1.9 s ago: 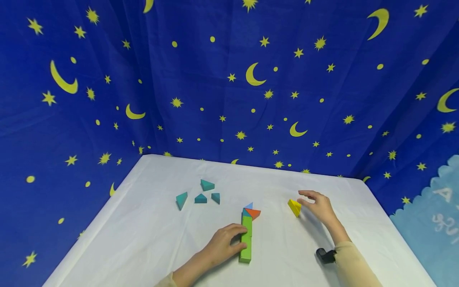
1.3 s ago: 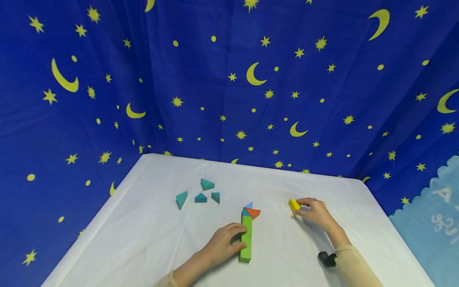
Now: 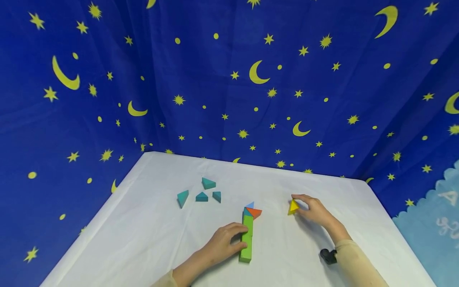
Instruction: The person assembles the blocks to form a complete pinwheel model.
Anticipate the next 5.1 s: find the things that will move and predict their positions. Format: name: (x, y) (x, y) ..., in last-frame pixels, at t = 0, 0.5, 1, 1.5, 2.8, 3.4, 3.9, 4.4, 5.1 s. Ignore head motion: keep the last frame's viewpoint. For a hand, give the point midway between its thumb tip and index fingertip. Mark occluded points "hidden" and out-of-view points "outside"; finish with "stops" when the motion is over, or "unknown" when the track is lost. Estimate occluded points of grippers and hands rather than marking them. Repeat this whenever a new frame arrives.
yellow triangular block: (293, 207) (291, 208) (289, 206) (283, 188) (248, 197) (248, 199) stops
right hand: (293, 203) (293, 202) (291, 201) (284, 185) (249, 192) (247, 194) (243, 195) stops

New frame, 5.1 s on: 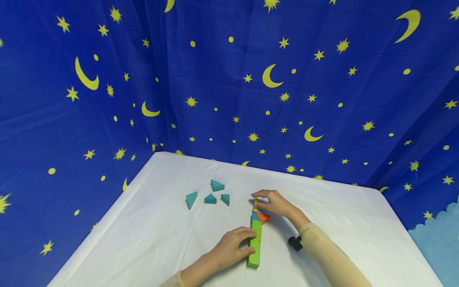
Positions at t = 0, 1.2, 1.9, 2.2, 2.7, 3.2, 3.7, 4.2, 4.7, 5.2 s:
right hand: (251, 200) (272, 218) (258, 238) stops

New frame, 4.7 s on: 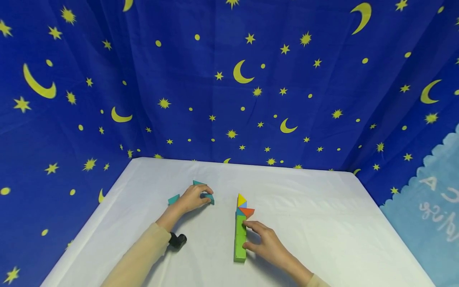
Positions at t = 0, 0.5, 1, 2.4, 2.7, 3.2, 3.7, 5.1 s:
small teal triangular block: (210, 198) (216, 197) (222, 198) (234, 203) stops
left hand: (210, 197) (216, 196) (222, 197) (233, 202) (231, 202) (233, 202) (233, 202) (197, 184)

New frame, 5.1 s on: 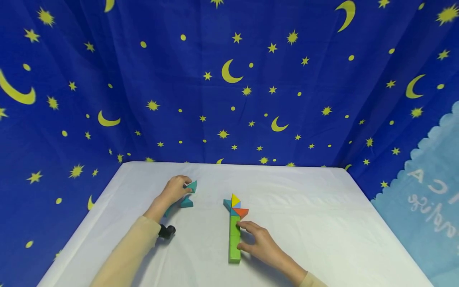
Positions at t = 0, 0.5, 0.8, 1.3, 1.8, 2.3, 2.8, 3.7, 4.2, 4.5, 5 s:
large teal triangular block: (192, 187) (196, 189) (195, 189) (199, 191) (201, 192) (211, 194) (218, 202) (222, 205) stops
left hand: (190, 186) (191, 184) (191, 184) (197, 189) (199, 190) (209, 191) (217, 199) (222, 204) stops

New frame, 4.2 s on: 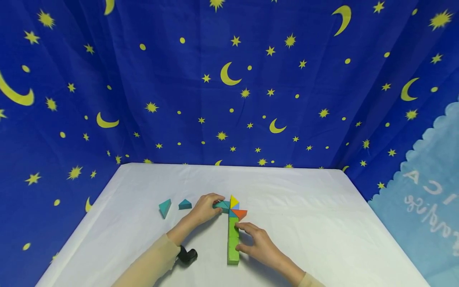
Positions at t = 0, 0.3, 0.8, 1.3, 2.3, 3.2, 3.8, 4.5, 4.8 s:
small teal triangular block: (185, 205) (185, 205) (185, 205) (185, 204) (185, 204) (189, 204) (189, 207) (198, 206) (207, 209)
left hand: (222, 205) (222, 205) (222, 205) (211, 196) (184, 201) (188, 203) (186, 208) (194, 207) (205, 210)

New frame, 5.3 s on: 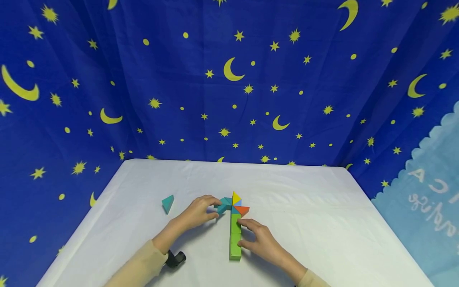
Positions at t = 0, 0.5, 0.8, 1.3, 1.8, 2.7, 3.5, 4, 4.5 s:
left hand: (219, 211) (219, 217) (220, 216) (219, 218) (223, 214) (223, 212) (183, 186) (163, 192) (162, 203)

